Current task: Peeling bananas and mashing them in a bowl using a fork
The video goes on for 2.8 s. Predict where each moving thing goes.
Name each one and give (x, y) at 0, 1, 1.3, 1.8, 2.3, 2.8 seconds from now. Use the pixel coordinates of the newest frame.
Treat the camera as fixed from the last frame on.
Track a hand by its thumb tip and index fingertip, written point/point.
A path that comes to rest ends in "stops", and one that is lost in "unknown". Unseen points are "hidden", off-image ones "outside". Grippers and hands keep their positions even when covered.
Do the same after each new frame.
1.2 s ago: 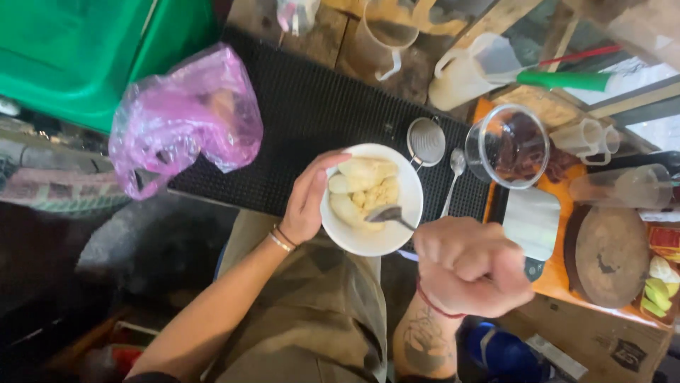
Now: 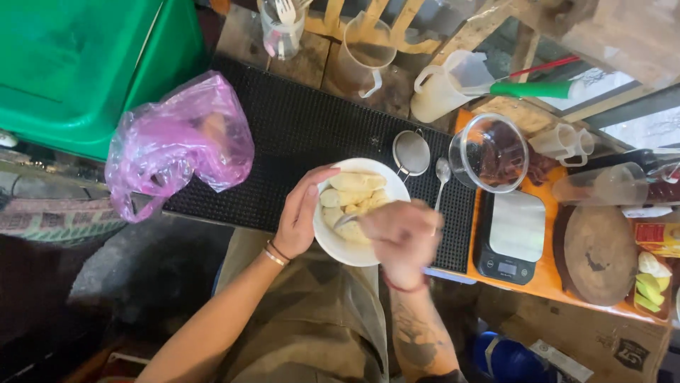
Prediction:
metal spoon: (352, 218) (359, 215) (353, 212) (347, 210) (360, 202) (361, 202)
right hand: (467, 233)/(430, 264) (440, 219)/(421, 255) (408, 212)/(401, 237) (399, 198)/(391, 233) (384, 209)/(392, 241) (422, 203)/(398, 234)

